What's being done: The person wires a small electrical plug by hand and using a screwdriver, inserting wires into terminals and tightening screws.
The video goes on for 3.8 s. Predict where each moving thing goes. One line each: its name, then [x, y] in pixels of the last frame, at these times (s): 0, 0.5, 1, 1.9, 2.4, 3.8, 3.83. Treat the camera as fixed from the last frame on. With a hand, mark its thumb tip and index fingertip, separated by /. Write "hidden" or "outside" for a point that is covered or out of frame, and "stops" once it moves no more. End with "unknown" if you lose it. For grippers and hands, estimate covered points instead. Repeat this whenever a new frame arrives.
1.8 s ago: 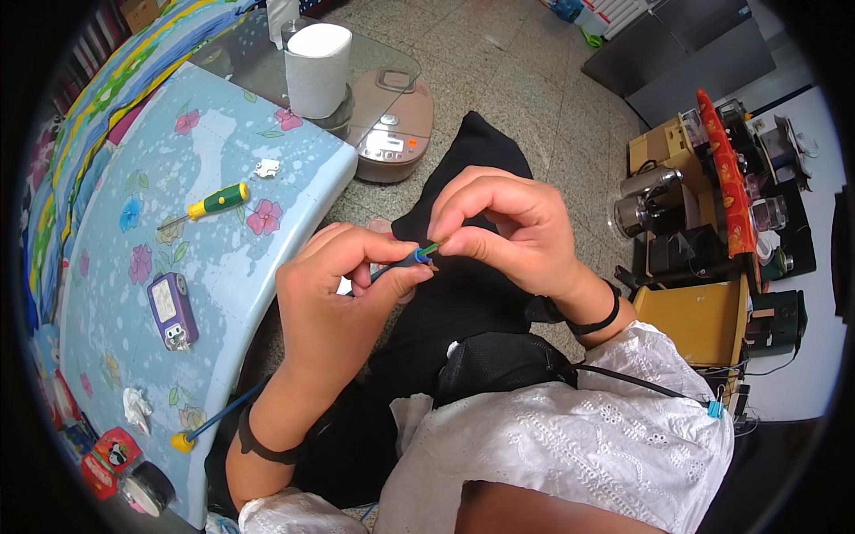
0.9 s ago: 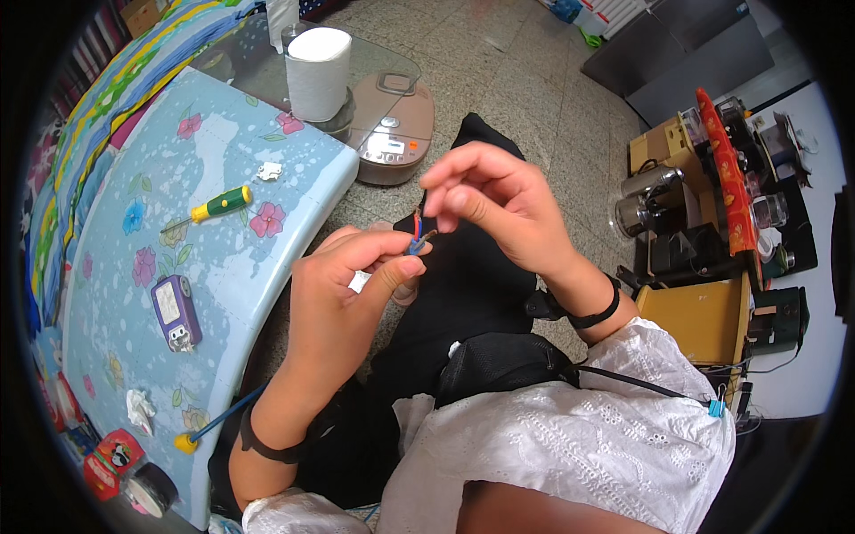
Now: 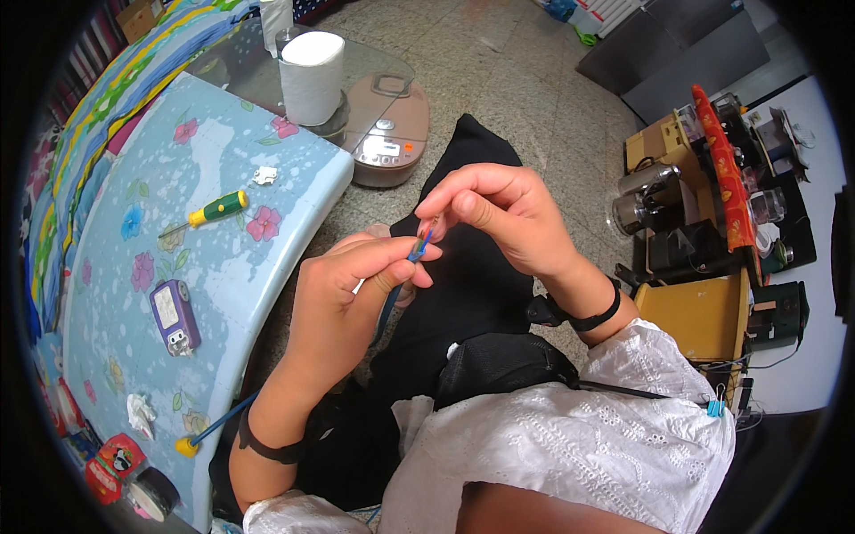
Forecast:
left hand: [412, 269]/[426, 247] [413, 270]/[429, 253] [413, 268]/[430, 262] [421, 281]/[410, 258] [416, 278]/[414, 252] stops
right hand: [449, 210]/[427, 209] [447, 228]/[428, 226] [444, 225]/[435, 222] [437, 262]/[438, 250] [451, 219]/[426, 209] [443, 209]/[418, 210] [441, 211]/[416, 211]

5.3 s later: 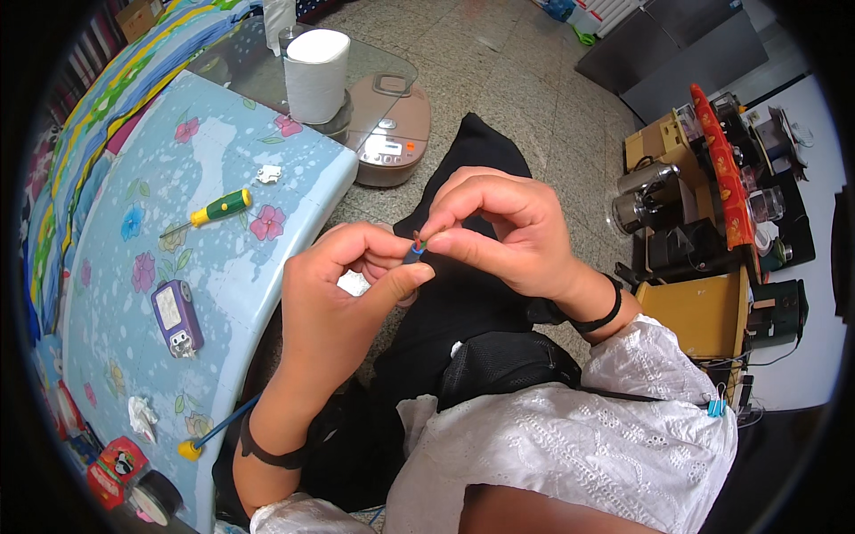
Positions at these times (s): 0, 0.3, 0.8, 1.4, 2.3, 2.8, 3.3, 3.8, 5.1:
blue electrical cable with stripped wires: [413, 255] [404, 250] [397, 238] [395, 271] [398, 289] [394, 299] [380, 291] [382, 245] [398, 239]
left hand: [424, 273]/[406, 254] [418, 266]/[395, 253] [405, 253]/[367, 209] [382, 242]/[376, 214] [364, 227]/[373, 227] [375, 240]/[363, 220] [289, 188]/[372, 268] [376, 255]/[395, 271] [400, 254]/[394, 246]
right hand: [434, 249]/[431, 232] [421, 240]/[416, 222] [408, 244]/[386, 202] [401, 242]/[393, 228] [390, 258]/[390, 241] [387, 247]/[390, 232] [386, 241]/[393, 222] [401, 245]/[394, 227] [383, 216]/[397, 229]

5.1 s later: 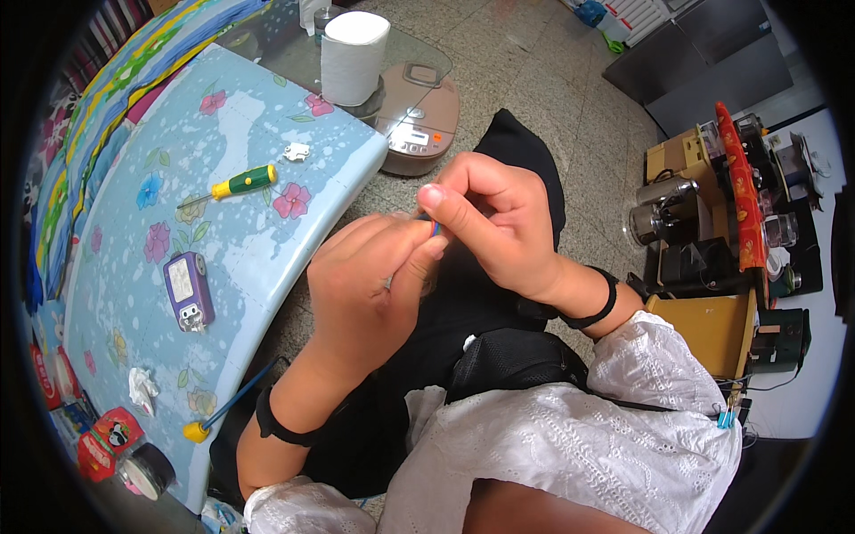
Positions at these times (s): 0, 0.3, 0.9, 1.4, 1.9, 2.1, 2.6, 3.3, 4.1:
blue electrical cable with stripped wires: [434, 227] [432, 200] [441, 211] [434, 210] [431, 257] [415, 265] [414, 263] [407, 270] [417, 239]
left hand: [435, 242]/[429, 234] [434, 234]/[431, 225] [436, 245]/[446, 235] [375, 200]/[423, 234] [388, 219]/[383, 199] [394, 227]/[391, 220] [391, 201]/[392, 229] [391, 212]/[394, 257] [399, 214]/[398, 263]
right hand: [423, 201]/[434, 217] [436, 205]/[431, 200] [449, 214]/[432, 203] [443, 217]/[432, 203] [437, 226]/[423, 214] [435, 221]/[419, 211] [418, 208]/[408, 204] [423, 223]/[417, 209] [421, 227]/[418, 242]

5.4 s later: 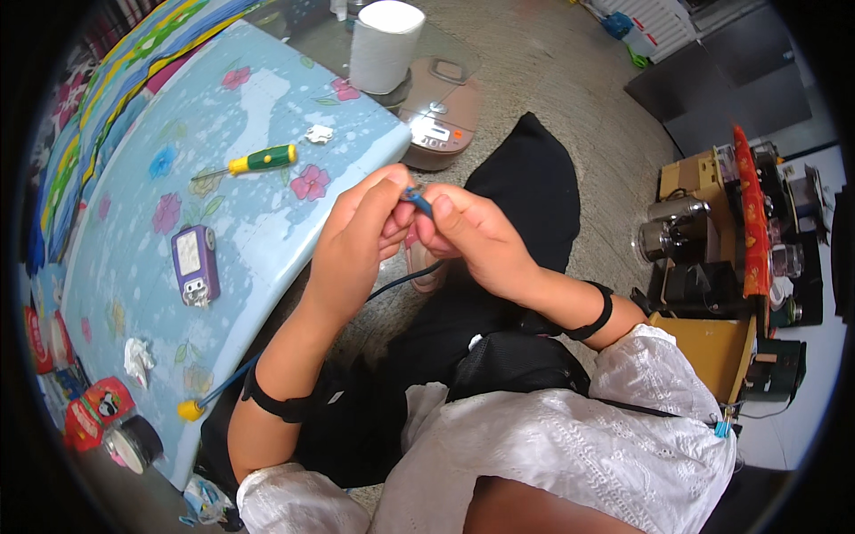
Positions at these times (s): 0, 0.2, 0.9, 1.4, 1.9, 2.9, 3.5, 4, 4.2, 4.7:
blue electrical cable with stripped wires: [421, 203] [425, 195] [436, 230] [467, 231] [456, 241] [474, 230] [474, 231] [454, 215] [448, 221] [432, 196]
left hand: [393, 172]/[398, 217] [395, 164]/[408, 208] [421, 193]/[408, 243] [454, 216]/[444, 257] [442, 246]/[437, 258] [449, 230]/[446, 268] [462, 249]/[453, 260] [453, 227]/[445, 239] [443, 210]/[438, 234] [410, 186]/[414, 160]
right hand: [437, 194]/[425, 237] [439, 188]/[427, 232] [439, 242]/[440, 233] [467, 242]/[461, 233] [459, 240]/[458, 239] [487, 241]/[470, 224] [481, 244]/[467, 222] [467, 224]/[463, 220] [457, 226]/[451, 227] [435, 203]/[433, 203]

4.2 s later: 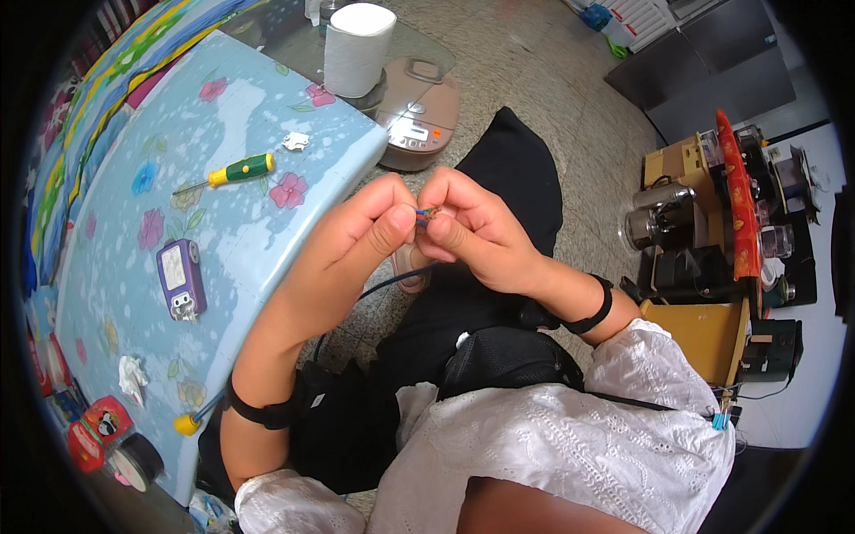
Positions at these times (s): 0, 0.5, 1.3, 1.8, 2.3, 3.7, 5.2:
blue electrical cable with stripped wires: [421, 220] [404, 197] [371, 227] [315, 267] [263, 263] [246, 237] [248, 297]
left hand: [414, 210]/[412, 234] [381, 187]/[384, 162] [330, 199]/[340, 189] [269, 255]/[264, 240] [156, 286]/[157, 245] [185, 289]/[174, 251] [234, 284]/[253, 273]
right hand: [430, 225]/[425, 226] [407, 203]/[406, 203] [364, 258]/[358, 190] [285, 248]/[296, 238] [230, 248]/[235, 242] [248, 248]/[253, 243] [218, 248]/[218, 252]

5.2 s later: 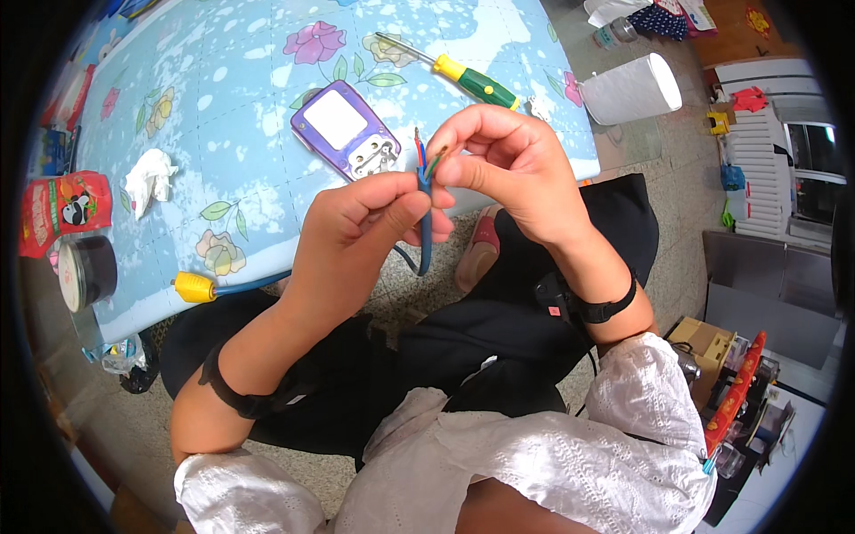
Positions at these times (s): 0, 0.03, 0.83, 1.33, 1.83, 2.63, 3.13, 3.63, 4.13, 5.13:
blue electrical cable with stripped wires: [426, 227] [423, 227] [418, 242] [428, 207] [355, 175] [348, 165] [360, 165] [343, 187] [346, 188] [352, 225]
purple plug body with white terminals: [345, 131] [345, 131] [345, 131] [345, 131] [326, 125] [406, 151] [417, 137] stops
green and yellow screwdriver: [462, 75] [462, 75] [462, 75] [462, 75] [462, 75] [462, 75] [462, 75] [510, 60] [547, 68] [449, 94]
left hand: [421, 198]/[440, 201] [420, 197]/[441, 202] [423, 217]/[434, 205] [421, 230]/[422, 208] [351, 189]/[374, 178] [343, 173]/[340, 181] [348, 170]/[345, 183] [363, 185]/[353, 176] [368, 187]/[360, 174] [397, 220]/[394, 208]
right hand: [447, 150]/[431, 149] [447, 146]/[431, 147] [448, 163]/[438, 146] [428, 177]/[421, 173] [378, 153]/[329, 139] [432, 177]/[396, 113] [516, 97]/[523, 73] [546, 73]/[555, 52] [569, 80]/[601, 65] [434, 196]/[436, 180]

